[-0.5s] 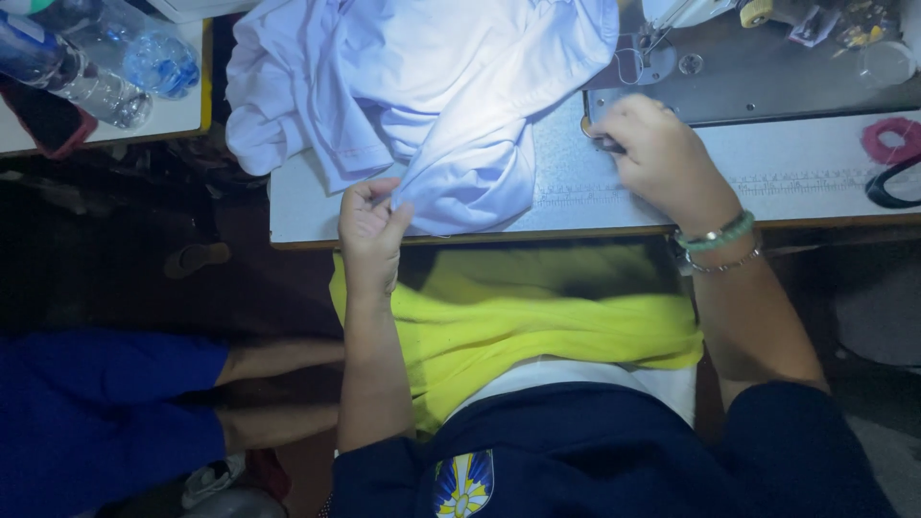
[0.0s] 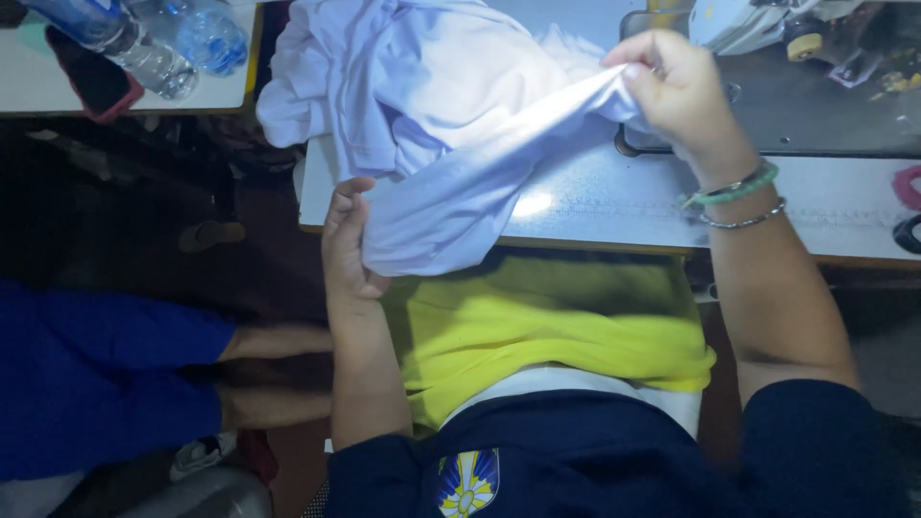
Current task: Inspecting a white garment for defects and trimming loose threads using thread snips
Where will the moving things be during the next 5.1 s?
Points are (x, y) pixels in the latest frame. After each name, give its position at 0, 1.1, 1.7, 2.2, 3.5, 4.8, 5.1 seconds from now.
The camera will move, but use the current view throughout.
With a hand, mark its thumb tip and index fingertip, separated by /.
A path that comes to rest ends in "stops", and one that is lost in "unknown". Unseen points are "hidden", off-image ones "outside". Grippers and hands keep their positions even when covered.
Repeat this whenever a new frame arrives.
white garment: (439, 127) (449, 127) (471, 105) (481, 99) (483, 115) (449, 110) (488, 129)
red thread snips: hidden (684, 95) (746, 140) (793, 173) stops
left hand: (362, 199)/(367, 187) (382, 218)/(392, 187) (466, 171)/(517, 128) (498, 154)/(554, 117) (657, 88)/(676, 52) (585, 37)/(587, 23) (564, 49)/(570, 3)
right hand: (629, 72)/(609, 65) (696, 100)/(676, 89) (722, 170)/(737, 139) (625, 192)/(625, 206) (631, 302)/(619, 297) (679, 130)/(693, 90) (646, 146)/(636, 122)

